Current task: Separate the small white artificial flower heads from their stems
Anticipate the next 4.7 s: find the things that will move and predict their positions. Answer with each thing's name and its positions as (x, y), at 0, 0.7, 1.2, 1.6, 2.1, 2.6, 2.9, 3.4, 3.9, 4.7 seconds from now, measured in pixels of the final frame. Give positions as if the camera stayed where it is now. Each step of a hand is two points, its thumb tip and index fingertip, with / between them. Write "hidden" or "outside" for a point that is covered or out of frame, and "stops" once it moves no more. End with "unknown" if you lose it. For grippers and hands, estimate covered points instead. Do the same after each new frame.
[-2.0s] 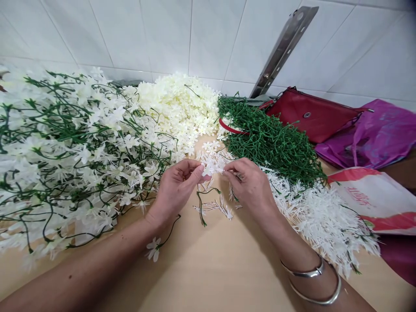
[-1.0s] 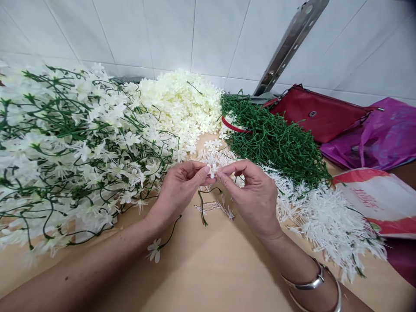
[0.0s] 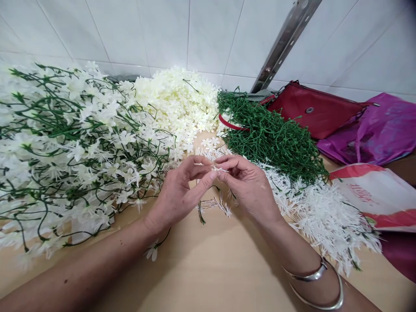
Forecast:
curved green plastic stem: (200, 208) (198, 210) (194, 189) (191, 197) (198, 195) (197, 198) (197, 198) (193, 206) stops
small white flower head: (215, 168) (230, 158) (224, 167) (219, 169) (217, 170) (212, 174) (210, 174) (216, 172) (214, 173) (212, 174)
left hand: (216, 174)/(216, 168) (210, 176)/(218, 174) (213, 165)/(209, 161) (207, 169)/(211, 169) (210, 171)/(210, 174) (209, 176)/(209, 180) (209, 176)/(208, 182) (210, 174)/(209, 180) (210, 173)/(211, 182) (211, 174)/(212, 183)
right hand: (214, 170)/(216, 171) (231, 157)/(235, 162) (224, 166)/(225, 167) (220, 166)/(220, 168) (216, 169)/(216, 171) (210, 174)/(213, 176) (208, 174)/(212, 176) (215, 169)/(218, 174) (213, 171)/(214, 172) (210, 172)/(217, 174)

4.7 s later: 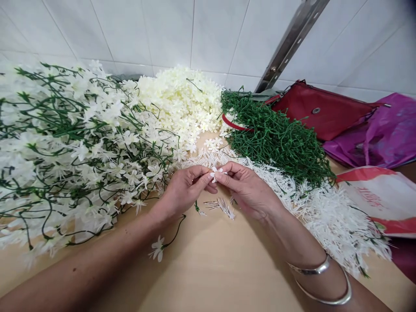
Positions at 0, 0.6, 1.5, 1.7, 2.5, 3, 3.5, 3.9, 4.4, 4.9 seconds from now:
curved green plastic stem: (196, 205) (194, 209) (190, 209) (187, 204) (203, 210) stops
small white flower head: (214, 175) (217, 175) (207, 160) (202, 156) (216, 200) stops
small white flower head: hidden hidden hidden hidden hidden hidden (226, 163) (221, 169) (229, 175) (231, 175)
thin white plastic stamen: hidden hidden hidden hidden (243, 167) (244, 165) (245, 168) (235, 176) hidden hidden
left hand: (214, 175)/(215, 184) (213, 175)/(213, 185) (203, 164)/(204, 171) (197, 158)/(201, 163) (200, 147)/(204, 147) (207, 138)/(213, 137) (229, 169)/(223, 172) (223, 172)/(215, 170) (231, 179)/(222, 173) (231, 181)/(225, 176)
right hand: (214, 173)/(220, 175) (213, 172)/(217, 175) (234, 156)/(229, 158) (226, 189)/(228, 193) (244, 170)/(244, 164) (251, 169)/(242, 167) (246, 169)/(249, 166) (235, 177)/(243, 180) (236, 177)/(241, 182) (232, 177)/(241, 171)

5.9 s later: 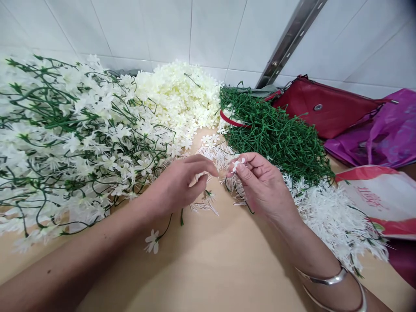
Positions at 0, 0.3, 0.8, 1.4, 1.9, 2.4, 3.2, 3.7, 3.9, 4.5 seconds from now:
curved green plastic stem: (182, 215) (184, 212) (197, 184) (206, 192) (218, 175) (215, 172) (217, 182) (217, 185) (216, 185) (215, 181)
small white flower head: (209, 196) (210, 193) (205, 154) (209, 175) (194, 189) (198, 204) (196, 214) (200, 216) stops
small white flower head: (237, 165) (233, 164) (209, 203) (223, 214) (235, 173) (231, 174) (222, 182) (220, 182) (220, 183) (219, 179)
left hand: (205, 177)/(220, 178) (207, 188)/(209, 192) (203, 155)/(200, 156) (224, 175)/(221, 182) (212, 175)/(210, 185) (217, 174)/(217, 187) (216, 186)/(211, 197) (216, 185)/(212, 196) stops
right hand: (234, 163)/(237, 166) (231, 164)/(234, 166) (207, 202)/(212, 203) (220, 214)/(225, 213) (232, 172)/(234, 175) (231, 171)/(231, 173) (219, 181)/(222, 186) (216, 179)/(220, 184) (216, 179)/(219, 185) (220, 175)/(218, 177)

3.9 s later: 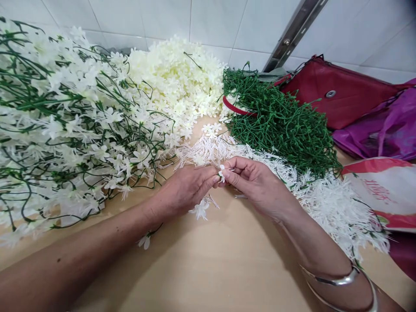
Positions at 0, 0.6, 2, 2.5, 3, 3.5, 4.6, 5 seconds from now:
curved green plastic stem: (218, 177) (217, 172) (176, 94) hidden hidden hidden hidden hidden
small white flower head: (200, 209) (202, 209) (171, 166) hidden hidden hidden hidden hidden
small white flower head: (222, 174) (221, 170) (230, 115) (135, 119) hidden hidden hidden hidden
curved green plastic stem: hidden hidden hidden hidden hidden hidden (192, 139) (193, 167)
left hand: (218, 177)/(213, 188) (217, 175)/(215, 186) (192, 141)/(207, 155) (197, 173)/(211, 159) (216, 158)/(229, 161) (212, 168)/(228, 164) (191, 139)/(198, 144) (193, 139)/(196, 149)
right hand: (218, 171)/(221, 177) (223, 166)/(220, 169) (226, 108)/(233, 119) (138, 124)/(122, 116) (144, 104)/(132, 103) (229, 84)/(223, 90) (203, 118)/(196, 113) (199, 138)/(195, 141)

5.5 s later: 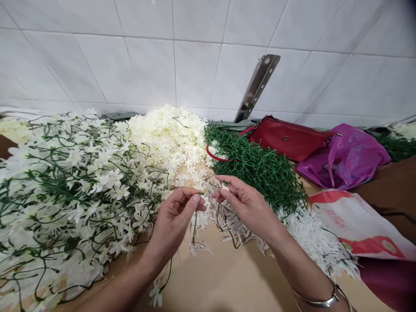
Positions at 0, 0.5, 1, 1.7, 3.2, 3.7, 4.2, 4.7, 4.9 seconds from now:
curved green plastic stem: (196, 224) (205, 199) (200, 208) hidden (188, 248) hidden hidden hidden (192, 243)
small white flower head: (222, 187) (221, 196) (226, 197) (211, 211) (202, 209) (204, 211) (207, 207) (209, 206) (214, 202)
left hand: (202, 194)/(199, 197) (207, 196)/(206, 204) (198, 201)/(201, 208) (213, 213)/(210, 218) (201, 204)/(200, 209) (203, 208)/(200, 210) (204, 211)/(206, 209) (207, 211)/(206, 206) (208, 209)/(205, 199)
right hand: (219, 188)/(214, 182) (227, 188)/(214, 196) (224, 195)/(225, 193) (211, 205)/(209, 206) (209, 207)/(205, 211) (208, 212)/(210, 220) (206, 210)/(212, 217) (211, 205)/(211, 206) (215, 199)/(217, 200)

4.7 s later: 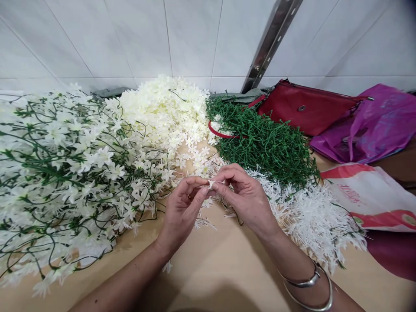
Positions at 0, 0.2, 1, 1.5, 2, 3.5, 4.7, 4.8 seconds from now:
curved green plastic stem: hidden (194, 220) (191, 220) (209, 186) (210, 190) (197, 234) hidden hidden
small white flower head: (211, 185) (216, 180) (217, 185) (215, 187) (214, 189) (210, 190) (168, 190) (173, 192)
left hand: (209, 189)/(208, 185) (210, 187)/(207, 177) (210, 188)/(209, 186) (205, 190)/(209, 192) (206, 193)/(208, 196) (205, 191)/(204, 206) (186, 177)/(187, 177) (191, 179)/(193, 178)
right hand: (213, 183)/(213, 184) (218, 177)/(220, 178) (216, 181)/(217, 183) (213, 185)/(212, 186) (210, 188)/(213, 192) (207, 189)/(212, 191) (206, 200)/(205, 203) (207, 194)/(205, 198)

